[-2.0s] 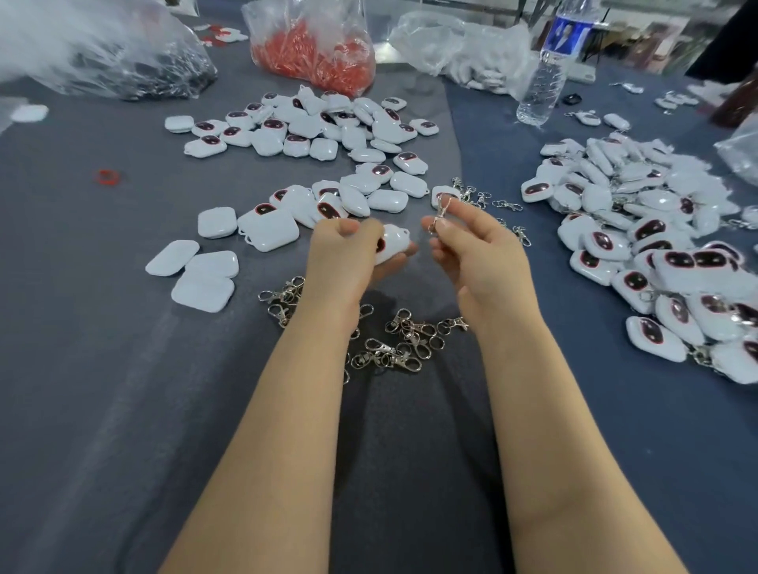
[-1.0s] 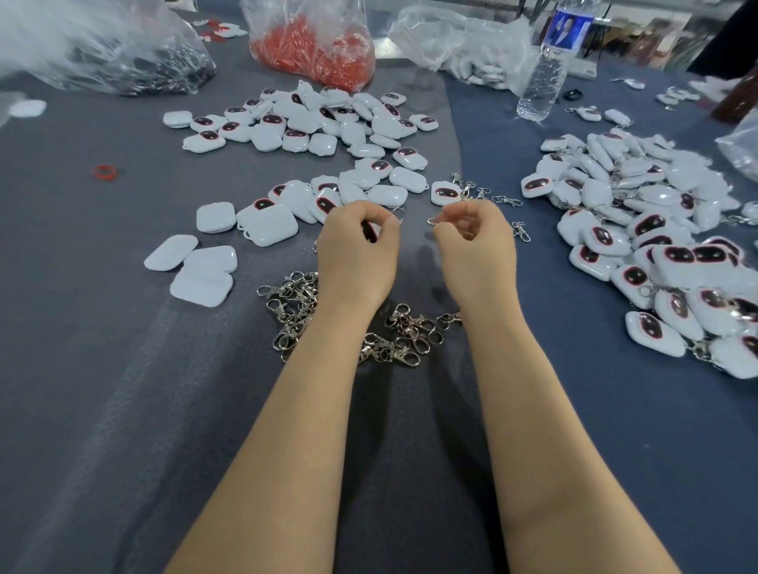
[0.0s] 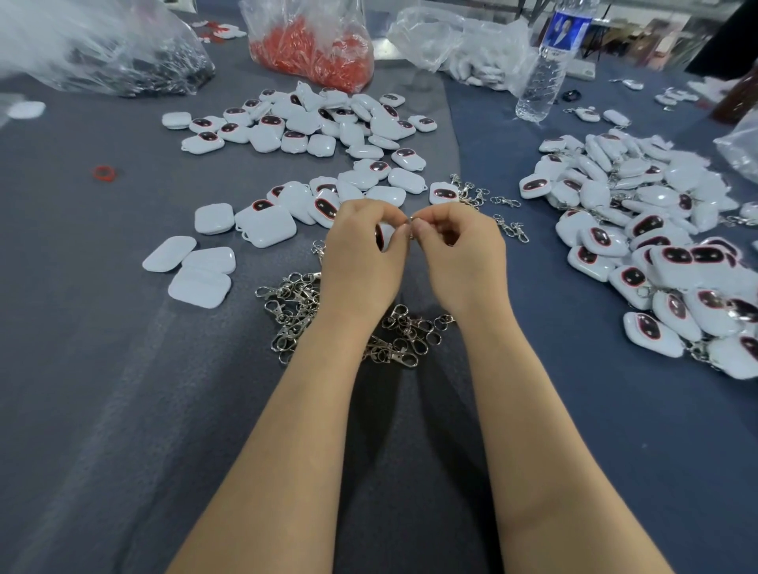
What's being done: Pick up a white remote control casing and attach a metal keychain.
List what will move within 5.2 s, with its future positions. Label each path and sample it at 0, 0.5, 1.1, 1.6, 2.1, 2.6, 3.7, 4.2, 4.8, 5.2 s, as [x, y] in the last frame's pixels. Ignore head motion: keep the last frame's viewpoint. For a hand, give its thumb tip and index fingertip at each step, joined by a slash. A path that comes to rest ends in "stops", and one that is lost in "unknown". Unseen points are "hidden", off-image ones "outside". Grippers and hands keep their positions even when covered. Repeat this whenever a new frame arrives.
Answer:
metal keychain clasp: [410, 221] [407, 226] [411, 220] [407, 222] [403, 228] [412, 242] [414, 237] [412, 237] [412, 244] [404, 246]
left hand: [402, 225]/[407, 222] [397, 218]/[398, 221] [403, 222]/[404, 222] [394, 220]/[396, 221] [391, 221]/[395, 222] [396, 223]/[395, 203] [400, 235]/[393, 200] [399, 231]/[392, 208] [399, 236]/[396, 213] [393, 236]/[390, 213]
right hand: [418, 222]/[407, 219] [413, 224]/[410, 218] [417, 221]/[416, 215] [414, 224]/[412, 221] [406, 230]/[408, 227] [424, 233]/[424, 229] [424, 238]/[417, 232] [423, 239]/[416, 234] [423, 239]/[417, 237] [409, 240]/[408, 243]

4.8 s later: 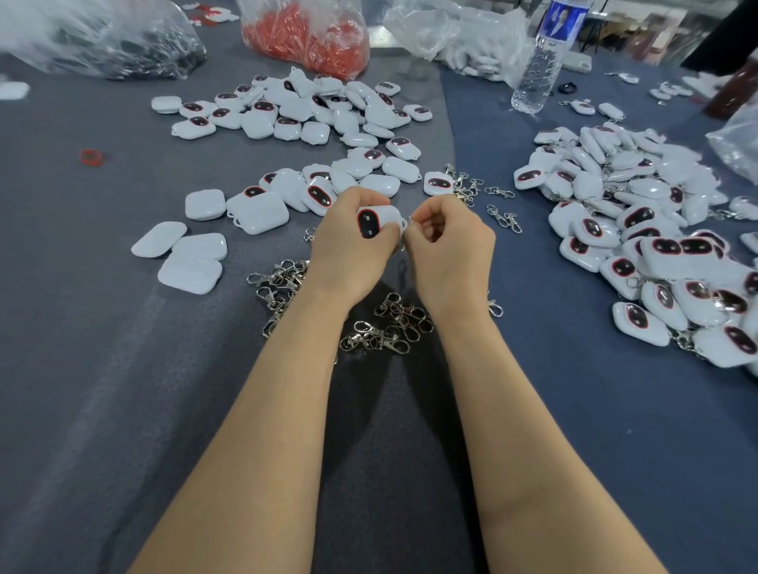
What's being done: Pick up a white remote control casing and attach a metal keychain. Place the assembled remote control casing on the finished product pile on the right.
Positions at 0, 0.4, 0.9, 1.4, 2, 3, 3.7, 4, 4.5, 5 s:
white remote casing with dark red-rimmed panel: [379, 222] [372, 224] [376, 215] [366, 202] [376, 194] [375, 193] [594, 218] [649, 253] [619, 231] hidden
metal keychain clasp: [405, 232] [397, 234] [402, 212] [397, 213] [396, 214] [397, 216] hidden hidden hidden hidden
white remote casing with dark red-rimmed panel: [262, 213] [262, 213] [262, 213] [262, 213] [262, 213] [262, 213] [262, 213] [262, 213] [262, 213] [281, 204]
left hand: [393, 224]/[390, 201] [387, 223]/[384, 200] [377, 199]/[395, 203] [375, 198]/[365, 181] [385, 195]/[382, 167] [388, 189]/[386, 159] [603, 218]/[590, 195] [651, 250]/[635, 232] [623, 232]/[624, 214] [278, 160]/[281, 134]
right hand: [416, 227]/[410, 225] [402, 229]/[402, 231] [412, 196]/[407, 198] [400, 216]/[398, 216] [402, 217]/[395, 227] [402, 213]/[394, 219] [628, 220]/[611, 224] [675, 265]/[684, 254] [668, 241]/[668, 227] [300, 234]/[295, 225]

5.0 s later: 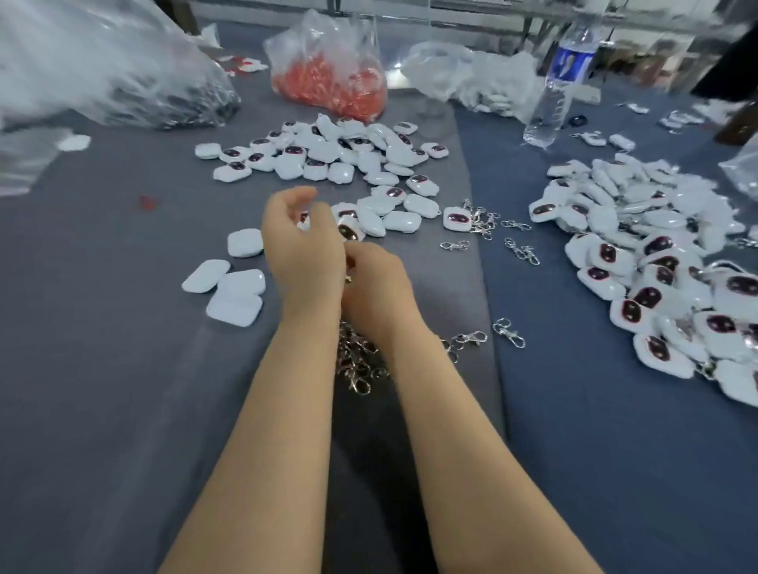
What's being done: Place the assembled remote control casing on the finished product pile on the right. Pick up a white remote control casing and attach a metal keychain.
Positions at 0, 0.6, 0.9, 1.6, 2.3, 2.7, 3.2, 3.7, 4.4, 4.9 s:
white remote casing with dark red-rimmed panel: [309, 235] [331, 228] [308, 257] [329, 228] [333, 220] [399, 268] [396, 262] [383, 258] [384, 253] [383, 245]
metal keychain clasp: hidden hidden hidden hidden [363, 284] [451, 254] [436, 261] [419, 262] [425, 266] [430, 259]
left hand: [313, 207]/[315, 185] [270, 218]/[260, 206] [248, 218]/[252, 204] [257, 211]/[267, 215] [314, 218]/[330, 212] [401, 249]/[396, 233] [427, 248]/[432, 258] [416, 235]/[422, 262] [418, 252]/[422, 255] [424, 257]/[425, 257]
right hand: [330, 271]/[324, 262] [324, 225]/[325, 221] [312, 253]/[313, 254] [319, 210]/[308, 236] [361, 265]/[367, 263] [456, 243]/[452, 235] [440, 245]/[439, 237] [416, 260]/[413, 253] [429, 251]/[427, 252] [432, 254]/[436, 248]

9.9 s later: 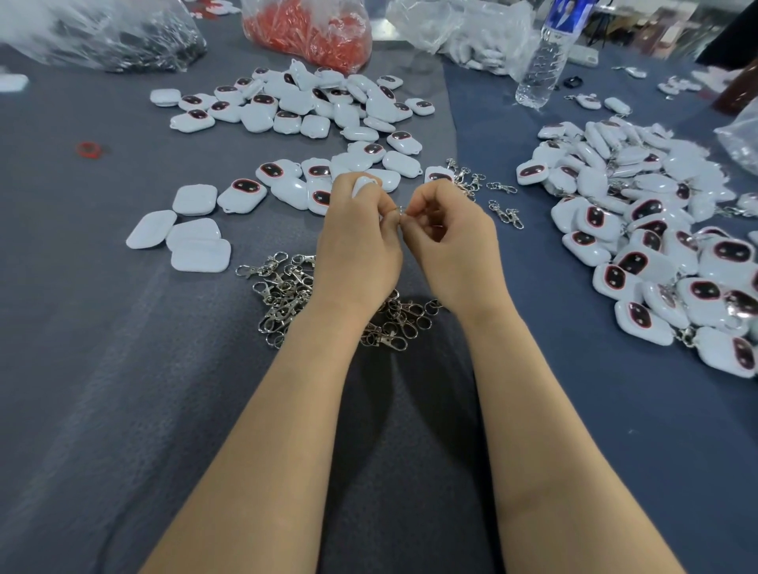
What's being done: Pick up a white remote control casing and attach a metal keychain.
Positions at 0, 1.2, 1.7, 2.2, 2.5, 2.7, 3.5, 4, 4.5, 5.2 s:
white remote casing with dark red-rimmed panel: [365, 189] [391, 225] [385, 228] [384, 217] [375, 220] [382, 225] [391, 220] [377, 215] [376, 207] [366, 215]
metal keychain clasp: [402, 214] [417, 221] [407, 229] [402, 215] [400, 209] [400, 209] [400, 207] [399, 206] [396, 205] [392, 203]
left hand: [387, 210]/[389, 212] [402, 218]/[395, 200] [393, 220]/[386, 206] [388, 208]/[400, 206] [377, 209]/[385, 204] [387, 215]/[392, 206] [395, 211]/[396, 197] [382, 207]/[391, 204] [384, 195]/[387, 185] [368, 203]/[368, 204]
right hand: [401, 224]/[409, 219] [418, 229]/[418, 224] [408, 233]/[408, 233] [406, 205]/[405, 196] [409, 212]/[401, 216] [407, 240]/[394, 240] [412, 232]/[397, 233] [405, 201]/[398, 200] [405, 218]/[398, 228] [397, 209]/[394, 208]

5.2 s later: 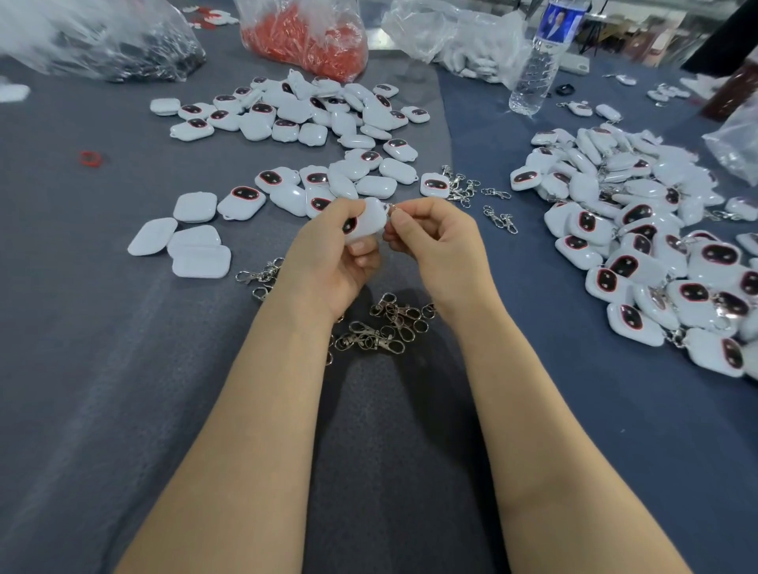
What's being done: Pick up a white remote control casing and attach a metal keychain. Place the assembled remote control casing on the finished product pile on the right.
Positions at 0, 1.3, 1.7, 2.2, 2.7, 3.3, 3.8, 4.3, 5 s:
white remote casing with dark red-rimmed panel: [364, 221] [594, 213] [650, 267] stops
white remote casing with dark red-rimmed panel: [320, 204] [320, 204] [305, 200] [393, 200] [343, 199] [347, 204] [358, 220] [364, 219] [357, 204]
metal keychain clasp: hidden hidden hidden hidden hidden [375, 295] [402, 220] stops
left hand: [365, 210]/[365, 211] [561, 194]/[569, 181] [276, 188]/[282, 179] [383, 176]/[391, 201] [338, 196]/[352, 192] [352, 200]/[348, 168] [388, 205]/[400, 207] [393, 210]/[400, 214] [398, 204]/[396, 215]
right hand: [393, 216]/[390, 215] [607, 214]/[603, 198] [308, 210]/[312, 184] [367, 199]/[381, 174] [357, 307]/[373, 294] [374, 266]/[390, 260] [405, 212]/[397, 200] [403, 216]/[398, 209] [402, 213]/[394, 219]

